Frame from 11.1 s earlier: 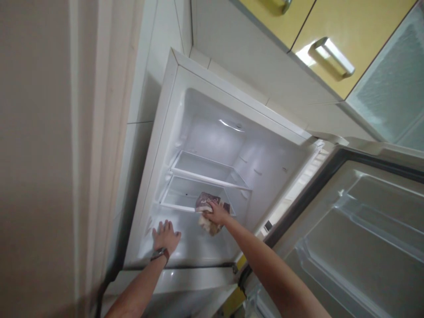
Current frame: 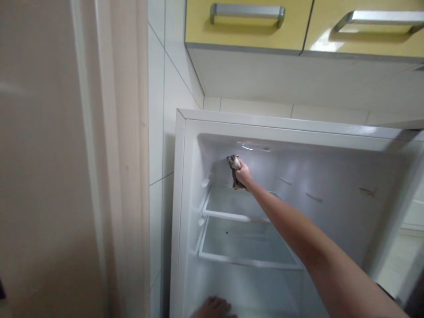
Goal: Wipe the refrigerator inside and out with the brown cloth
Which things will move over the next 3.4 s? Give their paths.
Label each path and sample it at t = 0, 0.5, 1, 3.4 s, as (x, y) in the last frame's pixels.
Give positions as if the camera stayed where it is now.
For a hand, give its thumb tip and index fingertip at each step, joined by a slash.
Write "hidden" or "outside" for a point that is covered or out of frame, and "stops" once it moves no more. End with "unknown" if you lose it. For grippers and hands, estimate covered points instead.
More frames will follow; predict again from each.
brown cloth: (235, 171) (259, 172) (247, 182) hidden
right hand: (236, 170)/(233, 163) (252, 175)/(255, 166) (246, 189)/(239, 184) unknown

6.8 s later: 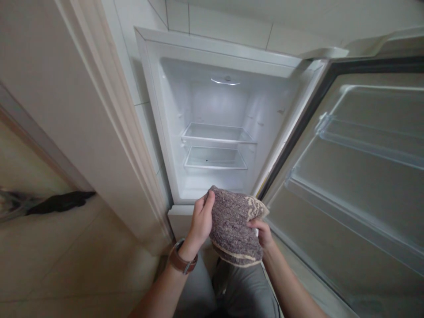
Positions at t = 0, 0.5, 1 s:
brown cloth: (236, 225) (237, 222) (231, 238)
left hand: (214, 190)/(220, 197) (211, 190)/(217, 191) (214, 203)/(212, 214)

